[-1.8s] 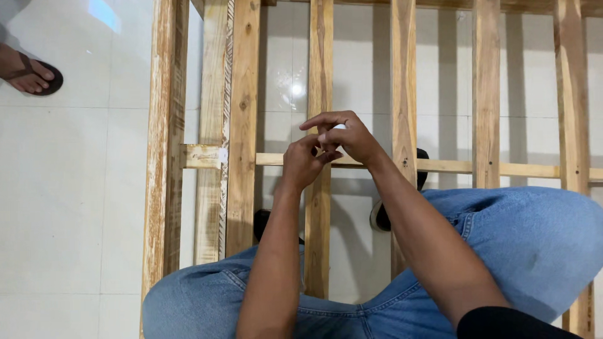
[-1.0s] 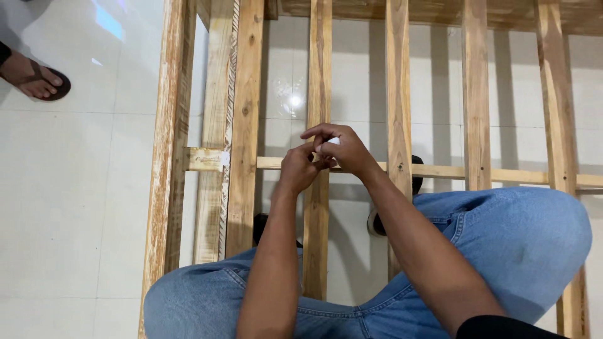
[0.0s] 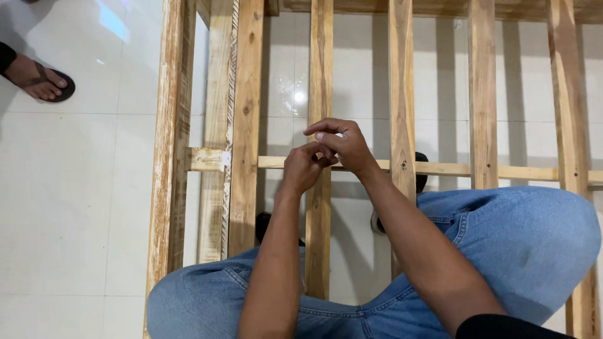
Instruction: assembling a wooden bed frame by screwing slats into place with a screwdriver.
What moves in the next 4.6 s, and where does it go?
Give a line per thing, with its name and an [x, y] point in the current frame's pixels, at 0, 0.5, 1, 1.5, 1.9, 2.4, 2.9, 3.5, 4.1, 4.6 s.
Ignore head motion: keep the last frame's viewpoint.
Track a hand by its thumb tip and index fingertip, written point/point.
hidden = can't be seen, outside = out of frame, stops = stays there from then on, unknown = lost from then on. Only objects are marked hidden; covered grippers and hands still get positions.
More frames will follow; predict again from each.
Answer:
red and white handled screwdriver: [336, 137] [337, 138] [330, 150] [330, 151] [329, 151] [330, 152] [329, 152] [328, 153] [329, 152] [334, 139]
left hand: [331, 159]/[330, 160] [333, 159]/[332, 160] [310, 161]/[313, 134] [294, 154]/[291, 130] [302, 145]/[294, 132] [299, 147]/[296, 135] [306, 153]/[308, 139] [308, 153]/[309, 144] [310, 154]/[311, 146] [331, 163]/[330, 153]

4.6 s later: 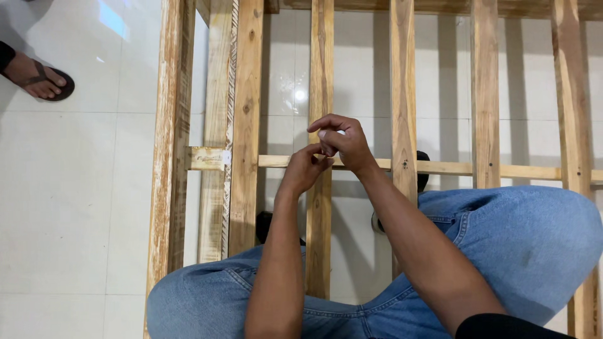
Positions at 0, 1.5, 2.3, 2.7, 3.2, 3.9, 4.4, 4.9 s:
red and white handled screwdriver: [334, 139] [333, 138] [330, 157] stops
left hand: [331, 163]/[331, 152] [322, 158]/[324, 157] [327, 160]/[331, 157] [313, 161]/[309, 158] [314, 164]/[310, 161] [313, 160]/[309, 159] [331, 165]/[333, 153] [330, 161]/[336, 160]
right hand: [321, 135]/[310, 129] [312, 142]/[303, 137] [331, 161]/[337, 154] [336, 160]/[338, 153] [334, 162]/[333, 149] [330, 161]/[328, 148] [330, 166]/[328, 150] [335, 159]/[343, 154]

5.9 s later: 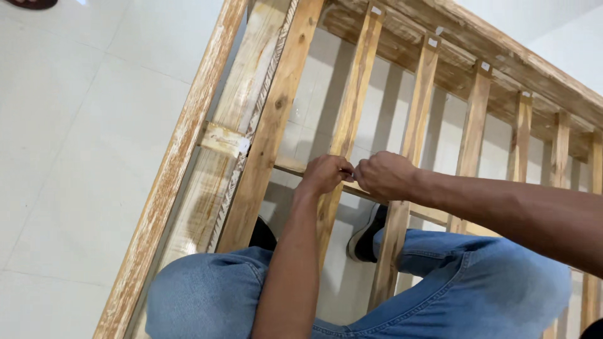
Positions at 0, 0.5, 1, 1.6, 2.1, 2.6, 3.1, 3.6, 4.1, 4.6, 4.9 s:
right hand: [371, 179]/[376, 177] [374, 177]/[377, 177] [373, 175]/[375, 176] [363, 172]/[380, 181] [367, 176]/[380, 183] [364, 177]/[369, 184] [362, 170]/[379, 180] [363, 177]/[376, 183] [363, 178]/[379, 185] [358, 172]/[377, 180] [369, 183]/[372, 178]

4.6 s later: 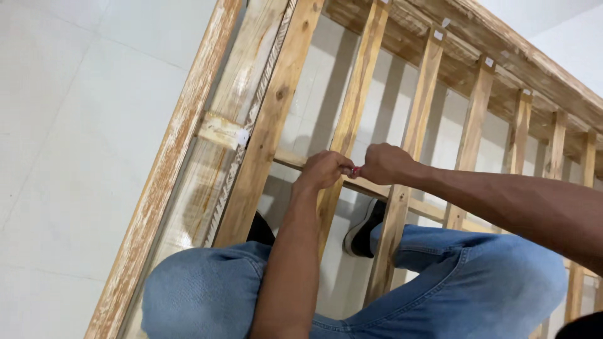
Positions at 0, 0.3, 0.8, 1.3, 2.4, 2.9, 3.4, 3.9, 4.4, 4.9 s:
right hand: [358, 171]/[377, 180] [370, 183]/[372, 177] [360, 179]/[370, 173] [365, 181]/[364, 173] [363, 184]/[378, 188] [368, 172]/[370, 166] [361, 183]/[376, 185] [367, 182]/[378, 183] [370, 182]/[379, 183] [365, 179]/[369, 171]

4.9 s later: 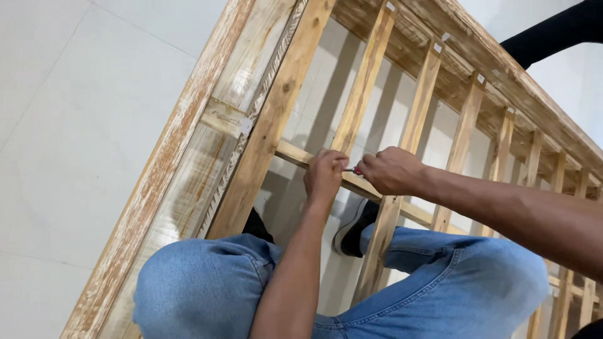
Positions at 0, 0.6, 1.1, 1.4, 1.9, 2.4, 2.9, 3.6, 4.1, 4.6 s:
red and white handled screwdriver: [357, 170] [352, 172] [350, 171] [348, 174] [362, 170] [369, 168] [392, 150] hidden hidden [367, 156]
small dark screw: hidden [334, 171] [334, 171] [335, 174] [334, 171] [353, 173] [379, 175] hidden hidden hidden
left hand: [345, 163]/[348, 162] [353, 164]/[373, 164] [357, 162]/[366, 174] [354, 167]/[363, 176] [356, 161]/[364, 168] [336, 173]/[339, 181] [323, 158]/[304, 144] [312, 151]/[319, 152] [352, 171]/[359, 159] [356, 169]/[363, 162]
right hand: [367, 175]/[370, 168] [371, 178]/[373, 176] [372, 182]/[366, 166] [368, 190]/[367, 171] [357, 174]/[364, 172] [373, 174]/[368, 163] [394, 155]/[388, 147] [388, 166]/[380, 156] [378, 163]/[375, 159] [378, 160]/[375, 157]

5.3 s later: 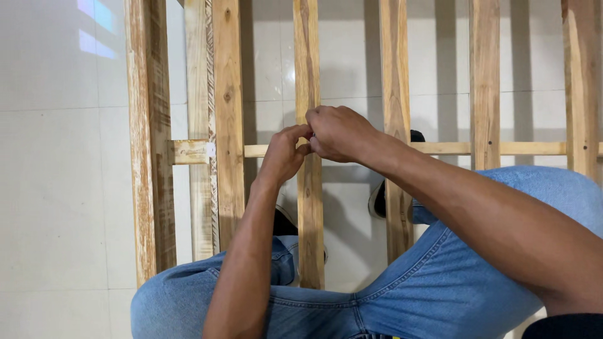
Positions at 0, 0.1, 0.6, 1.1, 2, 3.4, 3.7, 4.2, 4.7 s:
left hand: [312, 148]/[318, 139] [312, 148]/[318, 139] [312, 148]/[319, 140] [311, 149]/[315, 143] [323, 145]/[325, 140] [336, 104]/[332, 104] [332, 98]/[325, 101] [331, 99]/[326, 97] [326, 93]/[321, 95]
right hand: [313, 140]/[317, 133] [313, 139]/[317, 131] [315, 140]/[317, 131] [313, 151]/[310, 136] [324, 145]/[316, 139] [285, 120]/[297, 122] [295, 126]/[305, 126] [344, 160]/[352, 159] [362, 170]/[368, 168]

